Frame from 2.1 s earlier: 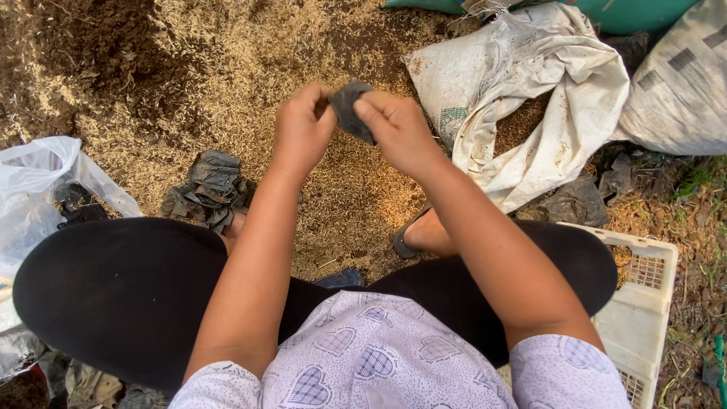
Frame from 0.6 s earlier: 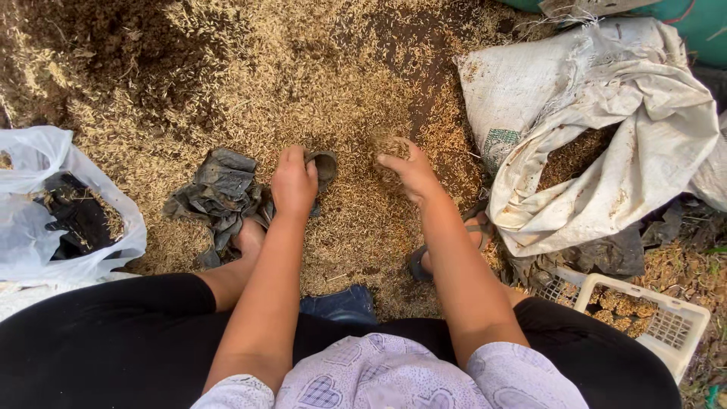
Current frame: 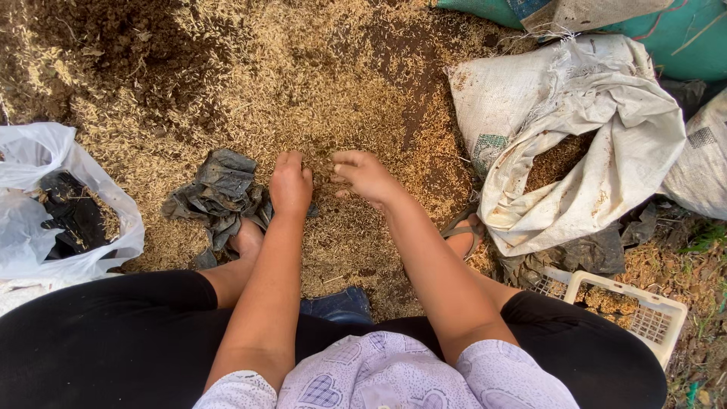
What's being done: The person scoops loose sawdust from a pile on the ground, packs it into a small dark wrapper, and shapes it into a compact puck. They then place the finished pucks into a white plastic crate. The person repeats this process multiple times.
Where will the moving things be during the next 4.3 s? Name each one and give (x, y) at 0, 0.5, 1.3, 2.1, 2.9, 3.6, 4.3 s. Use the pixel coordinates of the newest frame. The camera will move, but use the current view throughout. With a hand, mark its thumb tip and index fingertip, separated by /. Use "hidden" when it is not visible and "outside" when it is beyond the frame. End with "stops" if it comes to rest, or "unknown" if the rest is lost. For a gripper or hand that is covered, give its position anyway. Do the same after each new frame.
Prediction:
small dark plastic wrapper: (319, 175) (315, 166) (323, 160) (327, 161) (329, 167) (329, 165) (319, 163)
left hand: (302, 171)/(300, 159) (316, 167)/(298, 148) (307, 151)/(303, 149) (314, 159)/(313, 146) (321, 158)/(314, 146) (324, 157)/(326, 154) (311, 166)/(306, 152)
right hand: (335, 168)/(331, 157) (356, 133)/(354, 125) (349, 142)/(346, 135) (331, 172)/(336, 175) (331, 173)/(350, 162) (333, 180)/(331, 166) (330, 173)/(337, 159)

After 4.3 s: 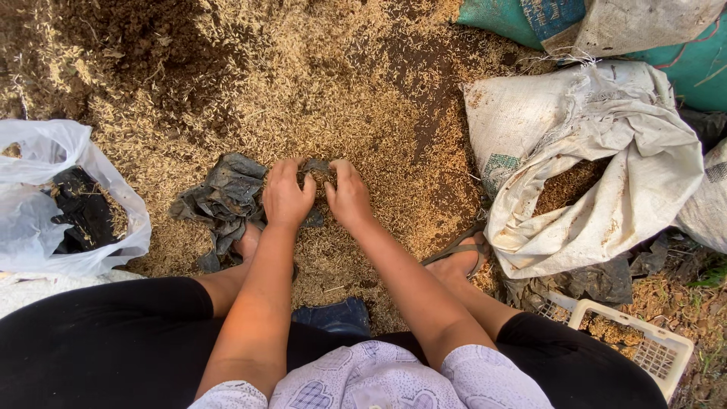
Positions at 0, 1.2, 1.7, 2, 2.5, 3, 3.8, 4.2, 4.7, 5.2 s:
small dark plastic wrapper: (317, 174) (321, 172) (320, 184) (320, 179) (325, 175) (320, 182) (666, 206) (635, 372) (568, 321) (564, 316)
left hand: (308, 177)/(303, 163) (311, 169)/(308, 164) (306, 175)/(306, 168) (311, 175)/(307, 168) (316, 177)/(303, 165) (317, 184)/(307, 170) (306, 169)/(303, 161) (308, 181)/(304, 176) (314, 180)/(307, 175) (307, 182)/(297, 176)
right hand: (328, 183)/(335, 168) (354, 178)/(355, 164) (324, 187)/(321, 178) (322, 188)/(322, 184) (324, 181)/(333, 164) (328, 188)/(333, 172) (704, 209)/(702, 209) (651, 382)/(641, 386) (575, 322)/(566, 328) (582, 317)/(575, 319)

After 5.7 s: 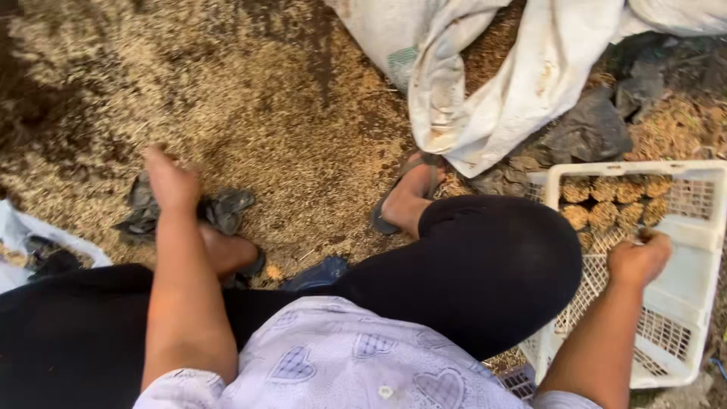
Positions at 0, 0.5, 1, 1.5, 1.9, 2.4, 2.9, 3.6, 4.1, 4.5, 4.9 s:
small dark plastic wrapper: hidden (193, 198) (231, 173) (196, 151) (204, 164) (170, 153) (191, 154) (186, 158) (186, 158) (182, 158) (184, 152)
left hand: (196, 161)/(149, 141) (225, 187)/(220, 185) (218, 177)/(212, 167) (160, 162)/(160, 156) (180, 179)/(171, 169) (171, 170)/(177, 163) (177, 168)/(183, 164) (181, 161)/(185, 156) (159, 150)/(168, 145) (164, 175)/(142, 158) (163, 158)/(153, 156)
right hand: (633, 237)/(637, 237) (566, 94)/(576, 79) (187, 184)/(172, 158) (201, 153)/(213, 148) (203, 148)/(213, 149) (179, 180)/(160, 141) (210, 167)/(205, 146) (180, 177)/(176, 151) (176, 179)/(183, 163) (189, 153)/(206, 157) (188, 181)/(204, 172)

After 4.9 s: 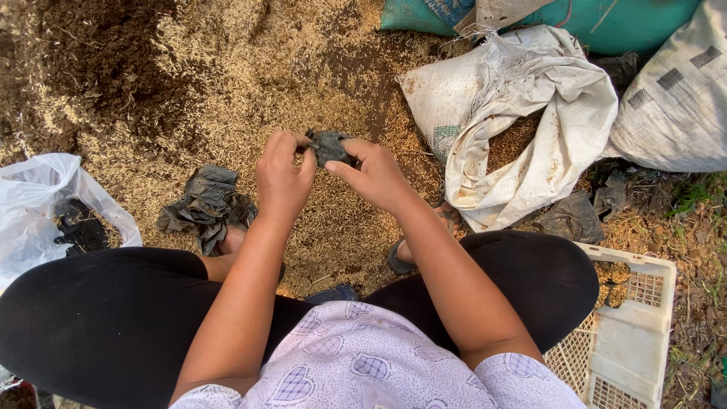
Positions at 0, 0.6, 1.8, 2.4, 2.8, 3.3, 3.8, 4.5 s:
small dark plastic wrapper: (329, 148) (331, 146) (335, 151) (338, 156) (332, 155) (286, 160) (286, 164) (291, 156)
left hand: (308, 150)/(304, 146) (307, 147)/(302, 141) (304, 153)/(304, 134) (320, 168)/(310, 149) (310, 163)/(306, 159) (271, 159)/(266, 155) (282, 175)/(283, 167) (391, 173)/(391, 156)
right hand: (330, 168)/(336, 166) (331, 159)/(334, 163) (353, 155)/(357, 171) (353, 153)/(351, 170) (330, 172)/(332, 177) (289, 175)/(285, 173) (353, 131)/(356, 128) (303, 122)/(311, 102)

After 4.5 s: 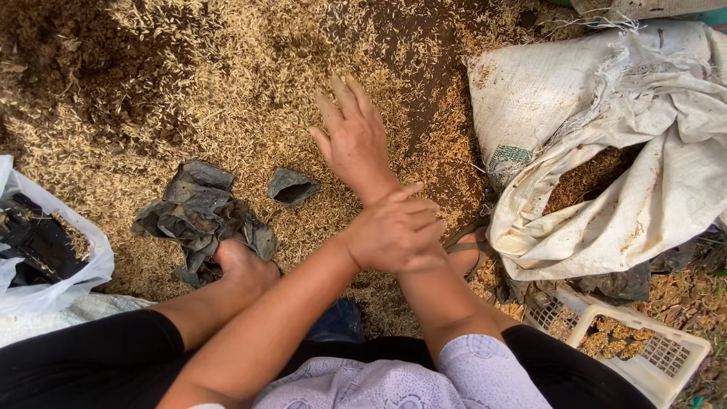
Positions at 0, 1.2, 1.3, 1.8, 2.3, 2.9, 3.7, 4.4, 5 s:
small dark plastic wrapper: (292, 187) (297, 200) (301, 202) (296, 191) (296, 181) (299, 196) stops
left hand: (439, 257)/(442, 216) (281, 204)/(289, 184) (281, 206)/(287, 184) (286, 202)/(283, 180) (285, 193)/(287, 189) (286, 199)/(288, 179) (291, 195)/(287, 176) (297, 187)/(288, 171) (292, 193)/(283, 178)
right hand: (312, 131)/(324, 96) (310, 179)/(301, 181) (313, 190)/(316, 176) (305, 214)/(297, 204) (348, 175)/(359, 148) (317, 210)/(307, 193) (316, 190)/(324, 178) (352, 196)/(368, 164) (337, 207)/(334, 179)

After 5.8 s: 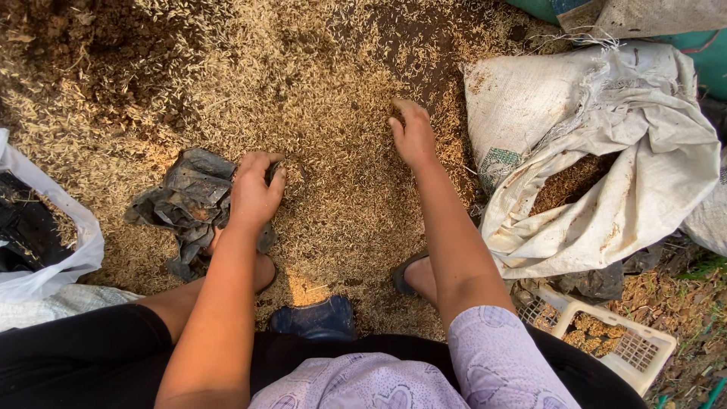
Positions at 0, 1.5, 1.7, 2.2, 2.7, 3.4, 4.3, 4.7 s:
small dark plastic wrapper: (282, 176) (282, 180) (284, 181) (288, 174) (297, 171) (292, 172) (288, 175) (310, 180)
left hand: (281, 171)/(279, 157) (279, 172)/(277, 160) (284, 170)/(282, 164) (274, 158)/(269, 155) (289, 160)/(289, 156) (281, 169)/(277, 156) (278, 172)/(268, 157) (264, 149)/(268, 163)
right hand: (389, 119)/(393, 100) (296, 199)/(290, 184) (297, 190)/(292, 176) (295, 185)/(314, 171) (300, 183)/(295, 168) (302, 178)/(312, 163) (290, 173)/(301, 166) (320, 167)/(325, 169)

